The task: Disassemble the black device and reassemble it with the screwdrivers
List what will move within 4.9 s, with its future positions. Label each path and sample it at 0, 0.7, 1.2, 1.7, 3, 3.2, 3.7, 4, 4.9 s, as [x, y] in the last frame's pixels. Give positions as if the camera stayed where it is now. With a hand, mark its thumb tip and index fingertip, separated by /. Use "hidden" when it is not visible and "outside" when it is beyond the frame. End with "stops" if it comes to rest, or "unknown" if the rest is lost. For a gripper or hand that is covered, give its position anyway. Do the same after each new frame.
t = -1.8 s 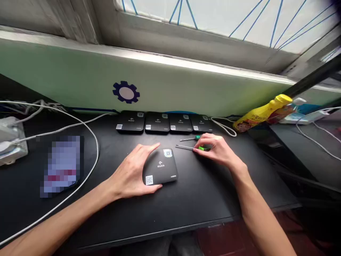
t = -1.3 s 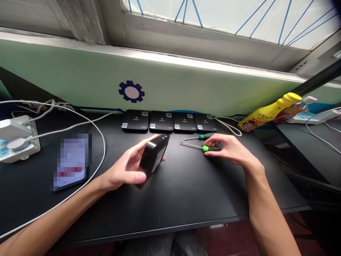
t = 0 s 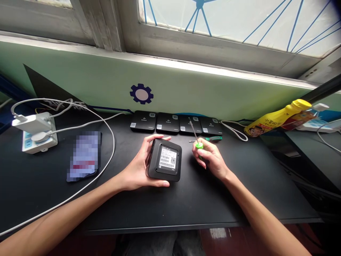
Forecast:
black square device: [166, 161] [173, 165] [171, 167] [169, 164] [167, 169] [168, 169] [169, 170] stops
lime green and black screwdriver: [199, 144] [194, 149] [191, 154] [190, 148] [196, 148] [191, 149] [190, 151] [194, 151] [195, 147]
left hand: [170, 190]/[165, 138] [170, 186]/[169, 144] [166, 185]/[168, 148] [165, 183]/[166, 148] [163, 190]/[164, 153] [162, 191]/[163, 153] [184, 165]/[187, 155] [181, 165]/[188, 160] [175, 160]/[183, 155]
right hand: [196, 149]/[195, 151] [184, 157]/[190, 159] [182, 161]/[188, 164] [196, 149]/[191, 147] [192, 149]/[194, 139] [186, 151]/[187, 141] [187, 157]/[191, 135] [189, 157]/[195, 140] [194, 152]/[203, 132]

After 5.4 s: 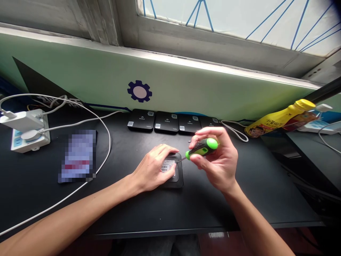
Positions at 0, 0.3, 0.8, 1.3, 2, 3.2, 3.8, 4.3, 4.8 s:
lime green and black screwdriver: [196, 151] [193, 148] [194, 151] [191, 149] [191, 150] [191, 148] [194, 148] [192, 144] [190, 145]
left hand: [174, 165]/[181, 154] [178, 170]/[179, 154] [181, 180]/[180, 155] [181, 178]/[180, 158] [179, 177]/[177, 160] [179, 177]/[179, 153] [180, 177]/[181, 158] [180, 177]/[181, 157] [179, 175]/[174, 166]
right hand: [188, 159]/[199, 135] [191, 151]/[202, 141] [184, 163]/[199, 137] [190, 155]/[189, 138] [183, 161]/[191, 148] [185, 156]/[193, 142] [183, 163]/[194, 149] [185, 156]/[184, 146] [187, 157]/[185, 146]

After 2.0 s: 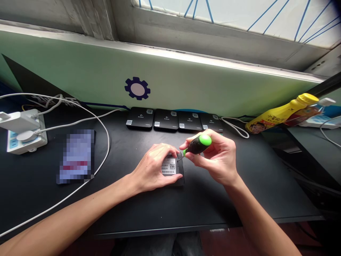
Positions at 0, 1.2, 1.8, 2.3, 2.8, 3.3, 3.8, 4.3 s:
lime green and black screwdriver: [192, 149] [192, 146] [195, 146] [192, 142] [191, 143] stops
left hand: [180, 176]/[177, 159] [180, 175]/[179, 151] [180, 175]/[181, 156] [180, 175]/[181, 155] [180, 173]/[175, 165] [180, 174]/[183, 165] stops
right hand: [183, 159]/[191, 146] [186, 154]/[193, 140] [183, 162]/[195, 147] [185, 154]/[184, 144] [187, 155]/[186, 144] [183, 157]/[188, 147] [186, 155]/[181, 144] [181, 160]/[188, 143]

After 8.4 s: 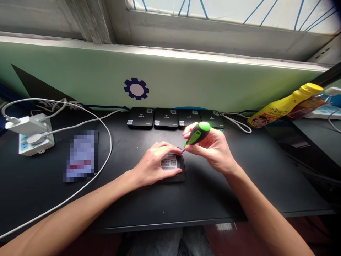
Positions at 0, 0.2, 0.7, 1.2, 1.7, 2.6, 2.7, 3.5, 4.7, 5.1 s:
lime green and black screwdriver: [193, 138] [192, 136] [194, 139] [191, 137] [198, 141] [194, 141] [194, 142] [197, 144] [195, 143] [199, 139]
right hand: [185, 150]/[186, 138] [187, 149]/[182, 133] [183, 154]/[190, 142] [187, 149]/[182, 136] [185, 159]/[191, 139] [189, 151]/[183, 135] [187, 153]/[182, 140] [183, 162]/[194, 143] [184, 159]/[189, 145] [193, 147]/[189, 132]

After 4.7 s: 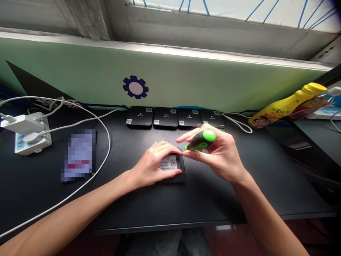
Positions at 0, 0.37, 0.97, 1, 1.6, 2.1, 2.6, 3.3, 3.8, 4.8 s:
lime green and black screwdriver: [195, 144] [200, 140] [203, 138] [202, 138] [196, 137] [194, 147] [192, 146] stops
right hand: [184, 160]/[189, 145] [193, 147]/[189, 132] [197, 146]/[191, 128] [197, 146]/[191, 128] [188, 146]/[190, 112] [188, 137]/[214, 148] [197, 151]/[196, 148] [192, 152]/[196, 143] [193, 150]/[192, 146] [191, 146]/[196, 144]

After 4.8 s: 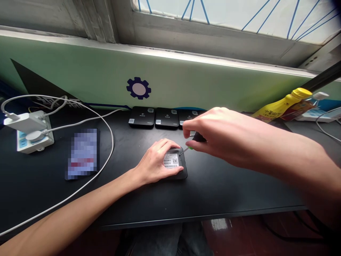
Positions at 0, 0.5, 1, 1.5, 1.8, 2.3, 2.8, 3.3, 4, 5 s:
lime green and black screwdriver: [195, 142] [193, 141] [211, 137] [220, 137] [222, 131] [219, 132] [203, 127] [207, 125] [216, 120] [220, 120]
left hand: [182, 168]/[181, 149] [182, 168]/[181, 149] [181, 168]/[181, 149] [179, 156]/[181, 152] [177, 154]/[178, 151] [175, 151]/[175, 152] [174, 149]/[181, 144] [175, 148]/[179, 144] [199, 145]/[199, 147] [198, 140]/[196, 147]
right hand: [194, 144]/[198, 142] [195, 146]/[191, 141] [208, 144]/[208, 137] [218, 144]/[217, 137] [221, 139]/[219, 131] [216, 139]/[217, 131] [208, 122]/[212, 125] [213, 120]/[216, 125] [225, 116]/[225, 123] [229, 115]/[228, 121]

